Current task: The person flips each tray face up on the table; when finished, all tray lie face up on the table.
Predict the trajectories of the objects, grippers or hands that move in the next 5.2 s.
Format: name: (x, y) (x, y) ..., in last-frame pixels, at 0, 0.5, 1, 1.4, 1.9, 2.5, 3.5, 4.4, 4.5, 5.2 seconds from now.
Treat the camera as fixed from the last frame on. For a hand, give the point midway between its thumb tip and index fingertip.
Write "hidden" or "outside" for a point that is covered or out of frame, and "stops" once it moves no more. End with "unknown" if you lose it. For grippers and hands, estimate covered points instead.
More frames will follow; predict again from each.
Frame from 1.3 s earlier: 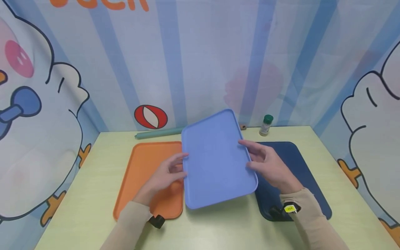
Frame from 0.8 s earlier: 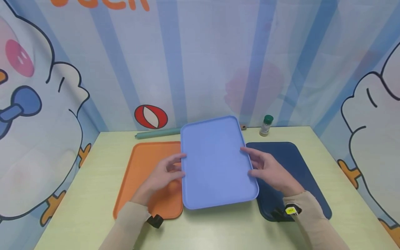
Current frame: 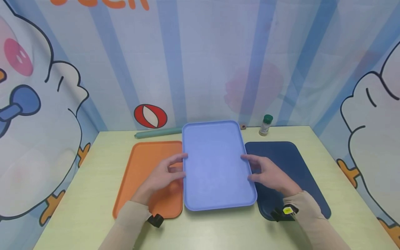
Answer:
light blue tray: (217, 164) (218, 167) (220, 170) (219, 170) (219, 171) (219, 172) (219, 175) stops
left hand: (189, 161) (190, 162) (191, 164) (191, 165) (192, 163) (193, 163) (195, 164) (200, 163) (203, 163) (228, 164)
right hand: (240, 163) (241, 168) (242, 169) (242, 169) (241, 170) (240, 171) (239, 170) (242, 169) (243, 168) (259, 168)

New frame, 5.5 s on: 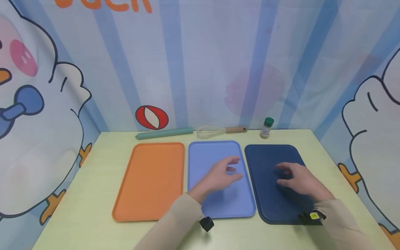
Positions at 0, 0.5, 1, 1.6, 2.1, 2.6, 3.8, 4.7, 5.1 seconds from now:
navy blue tray: (286, 182) (286, 182) (286, 182) (286, 182) (288, 181) (288, 181) (286, 177) (284, 174) (285, 174)
left hand: (238, 163) (249, 163) (257, 163) (261, 164) (262, 165) (263, 163) (260, 157) (256, 154) (257, 154)
right hand: (270, 171) (286, 172) (298, 177) (303, 177) (306, 177) (305, 177) (296, 179) (289, 176) (280, 172)

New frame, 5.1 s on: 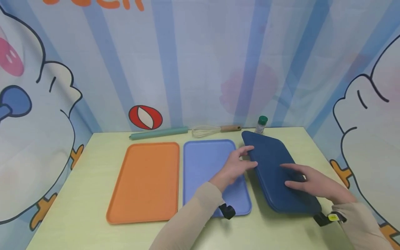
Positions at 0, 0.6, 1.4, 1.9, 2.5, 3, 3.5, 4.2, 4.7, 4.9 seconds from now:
left hand: (251, 153) (252, 149) (255, 147) (256, 144) (260, 141) (265, 139) (267, 137) (272, 137) (275, 138) (275, 138)
right hand: (274, 170) (261, 171) (252, 177) (254, 173) (257, 168) (263, 164) (266, 164) (275, 162) (279, 160) (283, 159)

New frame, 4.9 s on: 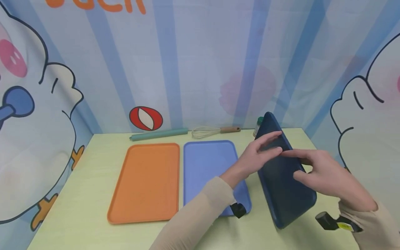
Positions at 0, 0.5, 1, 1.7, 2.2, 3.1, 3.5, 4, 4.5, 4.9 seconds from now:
navy blue tray: (284, 170) (285, 170) (282, 169) (279, 165) (277, 160) (275, 158) (275, 159) (278, 161) (281, 166) (282, 168)
left hand: (274, 138) (276, 140) (264, 143) (241, 153) (238, 159) (238, 162) (239, 162) (244, 163) (249, 166) (250, 169)
right hand: (282, 158) (289, 156) (291, 153) (294, 151) (296, 151) (297, 152) (294, 156) (296, 161) (297, 167) (300, 170)

